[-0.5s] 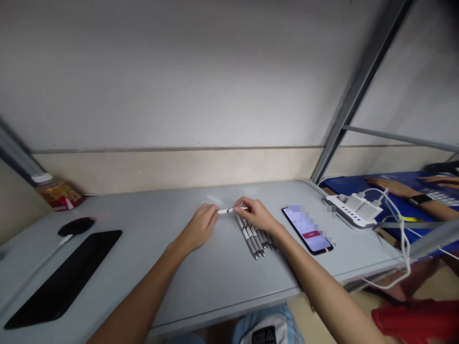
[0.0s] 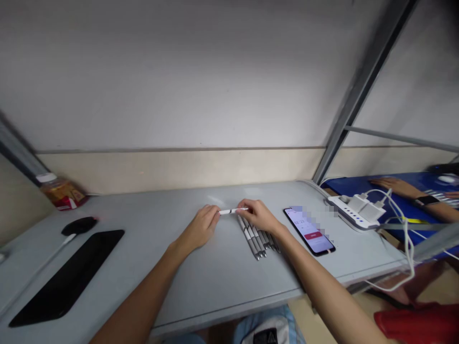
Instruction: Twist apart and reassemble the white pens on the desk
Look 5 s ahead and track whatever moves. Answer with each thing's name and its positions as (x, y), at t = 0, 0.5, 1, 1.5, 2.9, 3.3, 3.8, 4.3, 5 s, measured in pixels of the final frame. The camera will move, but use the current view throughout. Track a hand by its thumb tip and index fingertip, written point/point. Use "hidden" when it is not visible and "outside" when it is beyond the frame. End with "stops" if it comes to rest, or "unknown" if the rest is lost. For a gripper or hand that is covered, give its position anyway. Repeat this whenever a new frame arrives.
white pen with grey grip: (231, 211) (228, 210) (237, 204) (255, 208) (238, 230) (241, 235) (241, 235) stops
left hand: (221, 213)/(221, 219) (214, 213)/(216, 220) (225, 217)/(226, 221) (223, 219)/(223, 224) (215, 216)/(216, 220) (211, 215)/(212, 219) (210, 215)/(210, 220) (199, 211)/(199, 215) (201, 214)/(202, 219)
right hand: (237, 211)/(239, 214) (236, 214)/(233, 212) (242, 201)/(242, 205) (253, 191)/(251, 185) (232, 224)/(226, 212) (234, 225)/(230, 218) (233, 228)/(230, 219) (234, 228)/(233, 219) (237, 228)/(248, 207)

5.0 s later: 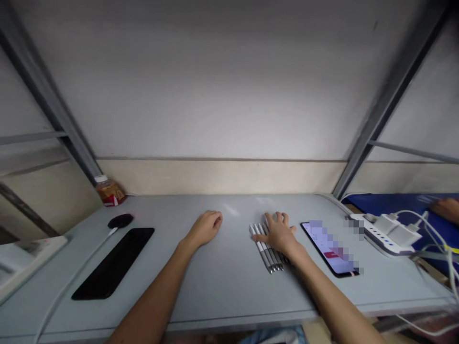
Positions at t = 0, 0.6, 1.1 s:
bunch of white and grey pens: (273, 248) (272, 248) (263, 251)
left hand: (221, 220)/(222, 225) (224, 219)/(224, 225) (229, 222)/(234, 225)
right hand: (254, 237)/(264, 218) (259, 239)/(248, 223) (255, 249)/(236, 221)

